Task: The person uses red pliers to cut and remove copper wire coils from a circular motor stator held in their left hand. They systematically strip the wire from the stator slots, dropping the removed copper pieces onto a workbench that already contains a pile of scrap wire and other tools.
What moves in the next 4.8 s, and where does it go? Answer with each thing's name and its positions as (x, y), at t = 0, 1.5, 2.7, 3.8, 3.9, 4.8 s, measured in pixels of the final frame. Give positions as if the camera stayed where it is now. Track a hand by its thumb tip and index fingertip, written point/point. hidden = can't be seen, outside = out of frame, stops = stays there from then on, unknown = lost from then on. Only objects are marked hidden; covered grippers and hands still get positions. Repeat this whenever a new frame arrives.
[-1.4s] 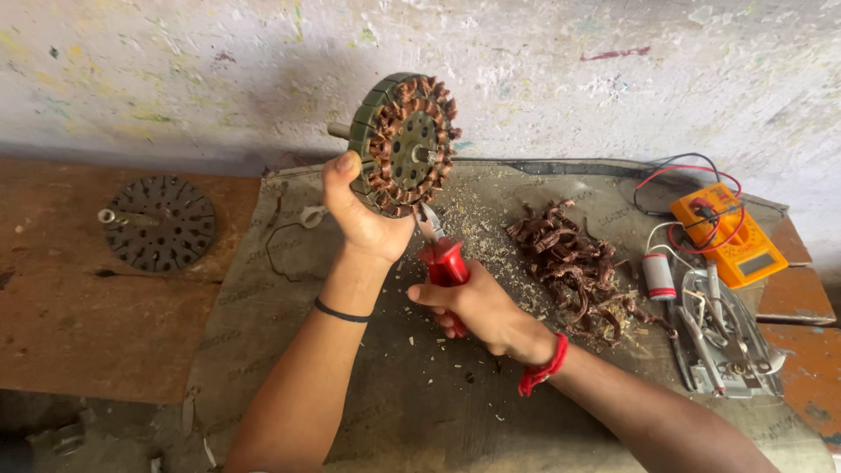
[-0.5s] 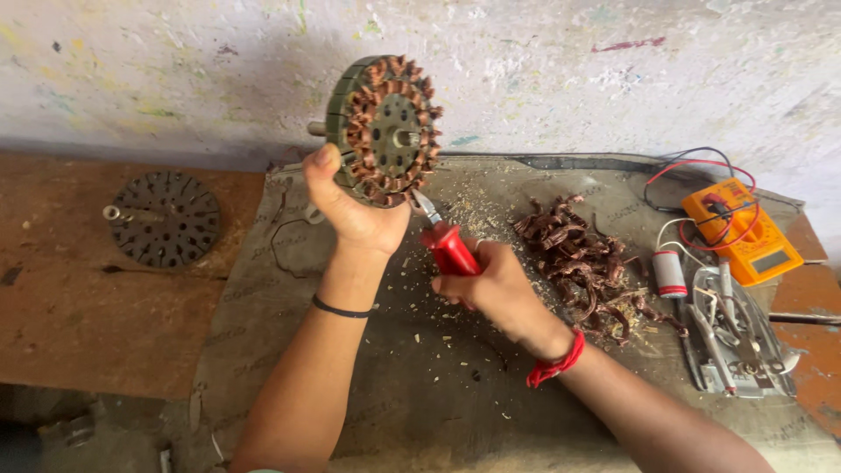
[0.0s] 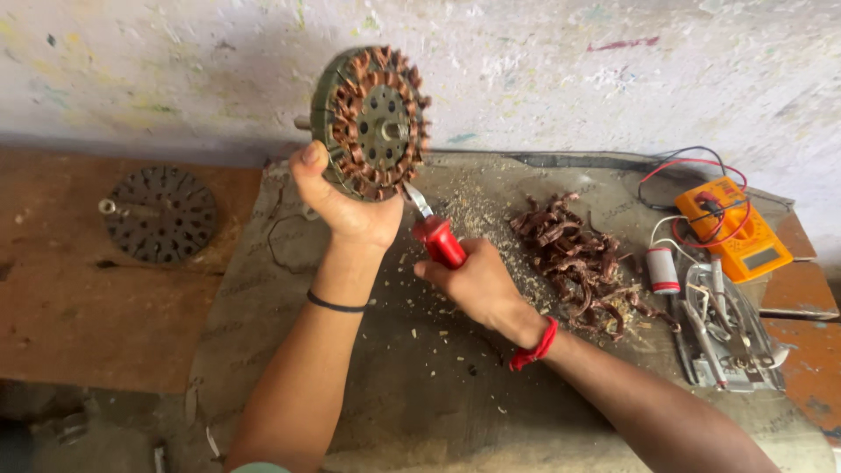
round motor stator with copper coils: (371, 124) (373, 123) (402, 132) stops
red-handled cutting pliers: (439, 239) (448, 256) (454, 250) (451, 248) (454, 249) (447, 241)
left hand: (313, 144)/(355, 96) (294, 127)/(362, 85) (344, 139)/(398, 102) (338, 139)/(383, 101) (351, 140)/(395, 109) (342, 144)/(391, 105)
right hand: (419, 267)/(446, 283) (462, 292)/(451, 286) (436, 271)/(439, 280) (461, 278)/(443, 276) (465, 278)/(428, 250) (419, 262)/(432, 251)

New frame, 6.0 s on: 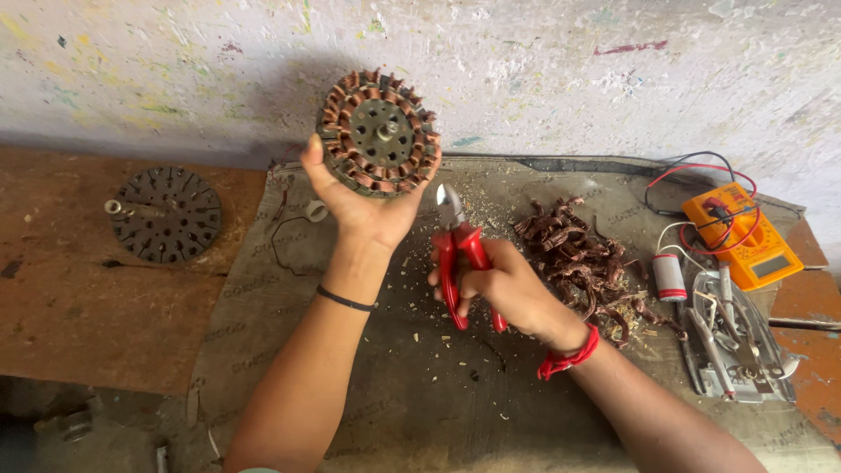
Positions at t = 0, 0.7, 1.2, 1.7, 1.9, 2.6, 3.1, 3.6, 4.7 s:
round motor stator with copper coils: (377, 134) (414, 140) (411, 145) (404, 137) (412, 143) (420, 145) (421, 147) (434, 151) (416, 163)
red-handled cutting pliers: (464, 255) (469, 264) (472, 288) (457, 289) (455, 289) (462, 276) (453, 293) (461, 289) (453, 283)
left hand: (313, 137)/(374, 103) (345, 136)/(410, 103) (318, 155)/(404, 124) (325, 151)/(401, 98) (337, 149)/(410, 103) (351, 152)/(422, 109) (348, 149)/(416, 113) (358, 149)/(434, 109) (361, 147)/(410, 127)
right hand: (471, 285)/(436, 249) (476, 297)/(441, 270) (488, 315)/(447, 319) (485, 319)/(409, 313) (484, 314)/(408, 308) (440, 289)/(434, 287) (462, 299)/(397, 304) (483, 286)/(411, 295) (446, 305)/(432, 290)

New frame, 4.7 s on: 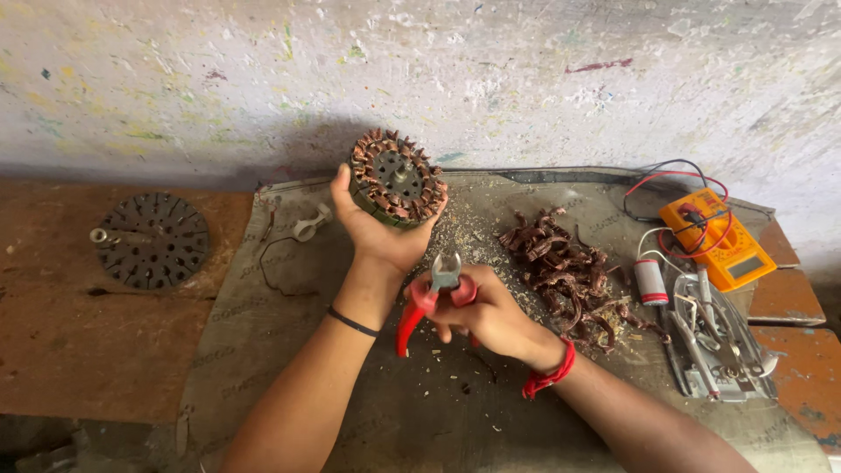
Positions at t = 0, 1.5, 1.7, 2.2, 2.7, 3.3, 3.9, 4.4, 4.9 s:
round motor stator with copper coils: (396, 179) (421, 170) stops
red-handled cutting pliers: (438, 294) (621, 202) (580, 249) (456, 315) (594, 216) (590, 242) (594, 241) (595, 241) (586, 281)
left hand: (342, 165)/(390, 144) (442, 175)/(441, 149) (404, 165)/(424, 104) (351, 146)/(427, 101) (461, 183)/(456, 149) (404, 174)/(435, 145) (452, 171)/(451, 157) (464, 189)/(472, 172) (449, 204)/(489, 159)
right hand: (432, 316)/(418, 301) (614, 201)/(589, 176) (566, 228)/(513, 190) (446, 287)/(436, 226) (554, 202)/(487, 166) (564, 205)/(491, 164) (568, 205)/(499, 161) (570, 206)/(497, 161) (521, 251)/(519, 168)

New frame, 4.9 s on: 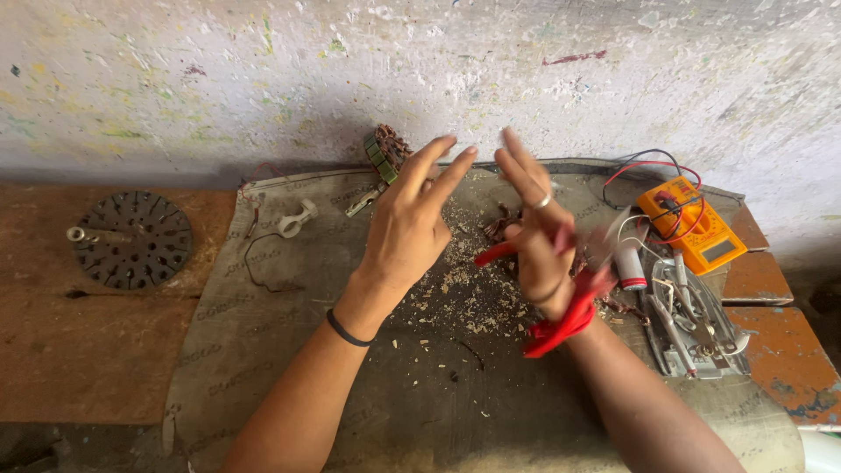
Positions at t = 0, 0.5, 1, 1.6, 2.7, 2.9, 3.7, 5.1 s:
round motor stator with copper coils: (397, 163) (397, 163) (397, 163) (397, 163) (397, 163) (397, 163) (406, 194) (400, 194)
red-handled cutting pliers: (568, 269) (476, 312) (508, 294) (476, 271) (551, 236) (547, 237) (488, 222) (482, 198)
left hand: (434, 198)/(472, 152) (474, 224)/(494, 158) (448, 227)/(463, 122) (446, 232)/(492, 157) (418, 173)/(426, 165) (357, 150)/(374, 144) (397, 175)/(394, 174) (414, 203)/(392, 170)
right hand: (504, 242)/(500, 160) (453, 254)/(436, 198) (497, 232)/(492, 172) (457, 232)/(457, 165) (509, 205)/(472, 166) (496, 205)/(474, 183) (471, 230)/(468, 213) (474, 221)/(469, 181)

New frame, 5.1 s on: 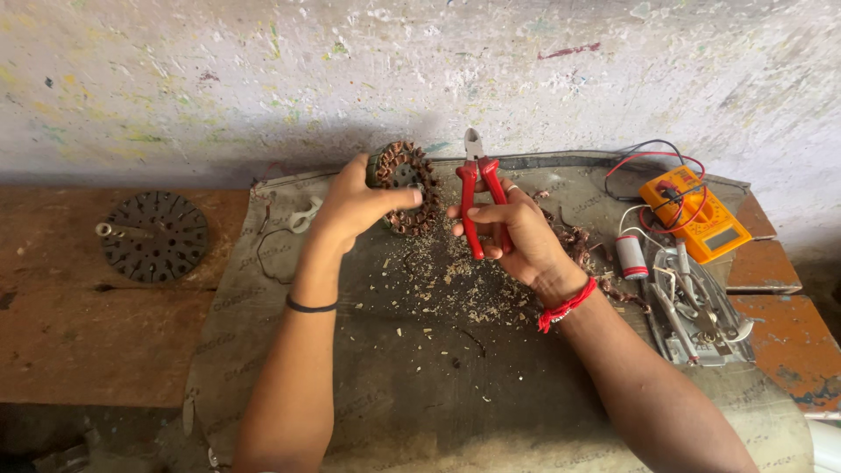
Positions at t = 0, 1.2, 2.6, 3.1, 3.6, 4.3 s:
round motor stator with copper coils: (402, 188) (364, 153) (383, 135) (383, 128) (370, 138) (363, 131)
red-handled cutting pliers: (481, 191) (455, 221) (448, 237) (450, 226) (444, 232) (440, 229)
left hand: (416, 196)/(395, 166) (364, 160)/(348, 144) (388, 160)/(364, 131) (392, 159)/(356, 127) (386, 153)/(354, 129) (379, 150)/(341, 125)
right hand: (473, 213)/(469, 174) (469, 259)/(447, 210) (467, 263)/(445, 227) (437, 251)/(456, 262) (440, 260)/(441, 260) (416, 252)/(459, 266)

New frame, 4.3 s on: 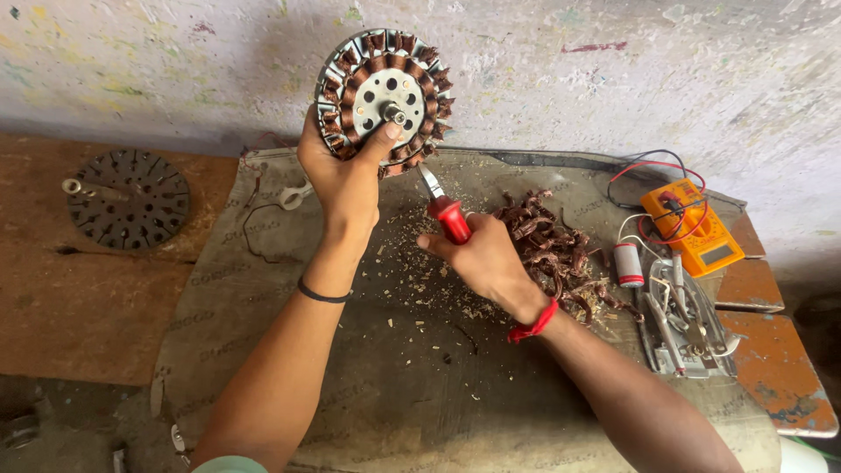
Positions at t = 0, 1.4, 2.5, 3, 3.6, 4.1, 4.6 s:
round motor stator with copper coils: (384, 102) (365, 97) (382, 115) (384, 112) (403, 119) (394, 113) (388, 117)
red-handled cutting pliers: (449, 217) (453, 199) (454, 222) (452, 219) (461, 227) (450, 226) (450, 234)
left hand: (396, 126)/(357, 93) (380, 122)/(334, 92) (396, 129)/(364, 105) (397, 130)/(366, 107) (414, 136)/(387, 121) (405, 131)/(377, 114) (395, 137)/(377, 104)
right hand: (422, 239)/(465, 258) (421, 235)/(475, 243) (465, 249)/(463, 260) (440, 249)/(466, 265) (464, 248)/(469, 261) (414, 258)/(444, 262) (451, 267)/(431, 254)

